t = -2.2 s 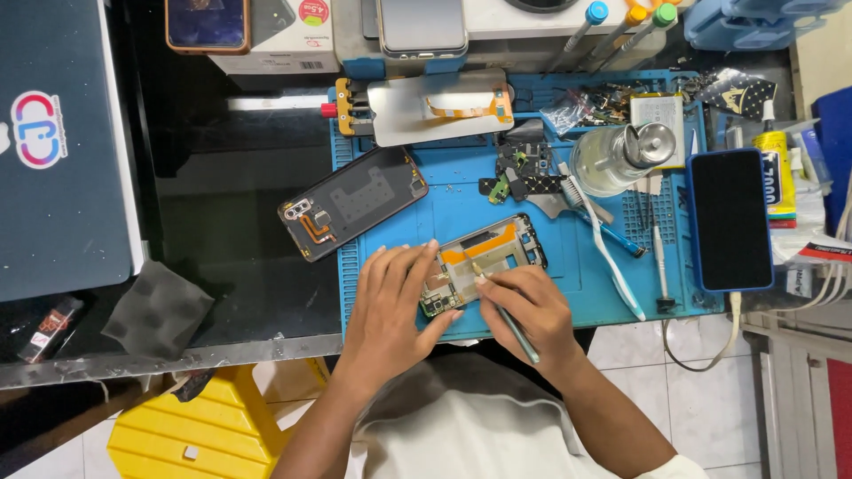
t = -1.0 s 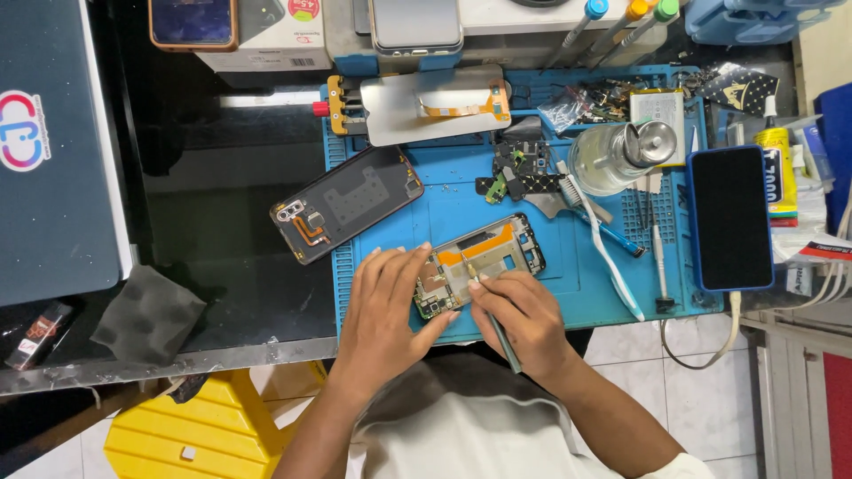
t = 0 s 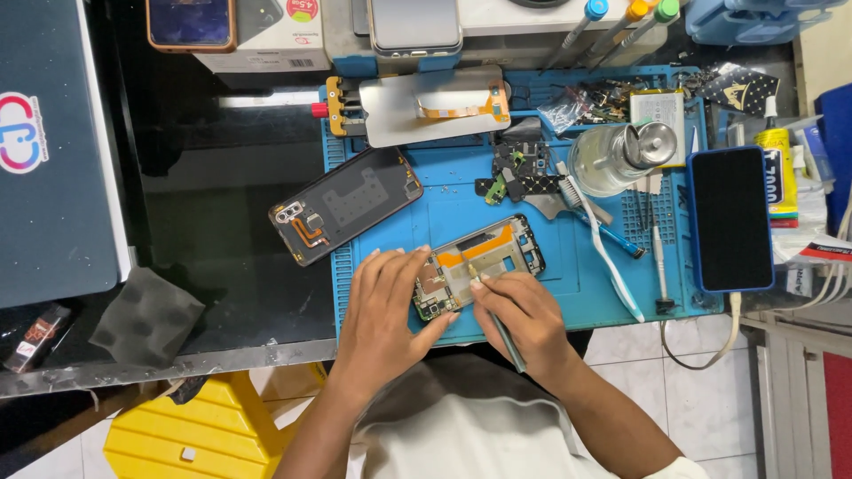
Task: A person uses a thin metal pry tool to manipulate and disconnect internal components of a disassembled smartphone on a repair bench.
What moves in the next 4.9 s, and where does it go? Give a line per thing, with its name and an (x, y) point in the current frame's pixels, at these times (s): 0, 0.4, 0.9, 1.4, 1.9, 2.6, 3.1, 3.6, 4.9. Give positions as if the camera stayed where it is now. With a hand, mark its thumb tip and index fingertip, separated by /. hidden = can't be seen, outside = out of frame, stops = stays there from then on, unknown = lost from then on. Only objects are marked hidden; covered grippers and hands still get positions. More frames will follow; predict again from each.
right hand: (466, 285)/(473, 294) (469, 283)/(473, 293) (471, 285)/(473, 296) (468, 284)/(474, 297) (469, 286)/(475, 299) (479, 296)/(471, 297) (471, 302)/(465, 304) (470, 294)/(465, 298) (469, 301)/(469, 292)

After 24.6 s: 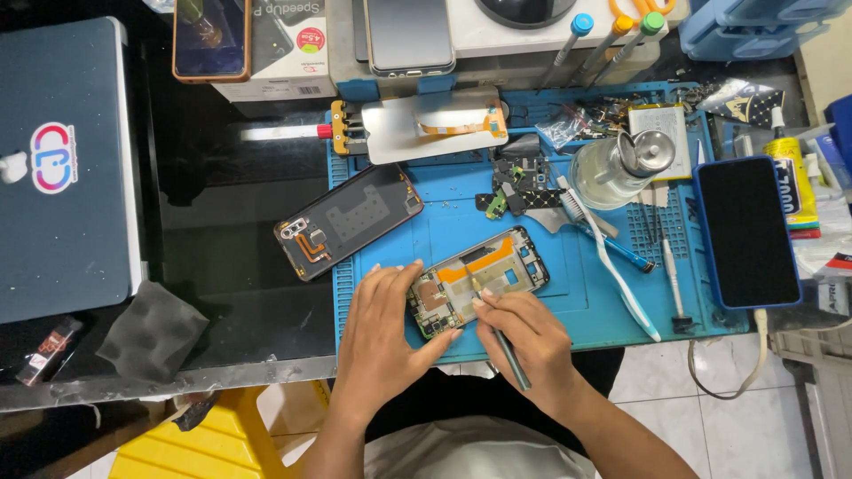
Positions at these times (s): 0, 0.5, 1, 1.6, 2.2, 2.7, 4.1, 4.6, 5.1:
thin metal pry tool: (498, 333) (502, 332) (499, 331) (499, 331) (499, 330) (509, 331) (612, 325) (581, 253) (585, 225)
left hand: (455, 330)/(419, 266) (455, 332)/(419, 266) (455, 332)/(419, 266) (454, 331)/(420, 268) (454, 330)/(419, 270) (457, 332)/(419, 270) (399, 254)/(415, 260) (451, 322)/(421, 265) (456, 340)/(413, 255)
right hand: (478, 318)/(477, 309) (480, 314)/(478, 308) (480, 315)/(479, 305) (481, 316)/(477, 302) (483, 316)/(478, 301) (486, 312)/(488, 299) (577, 305)/(583, 301) (577, 261)/(580, 243) (476, 274)/(484, 258)

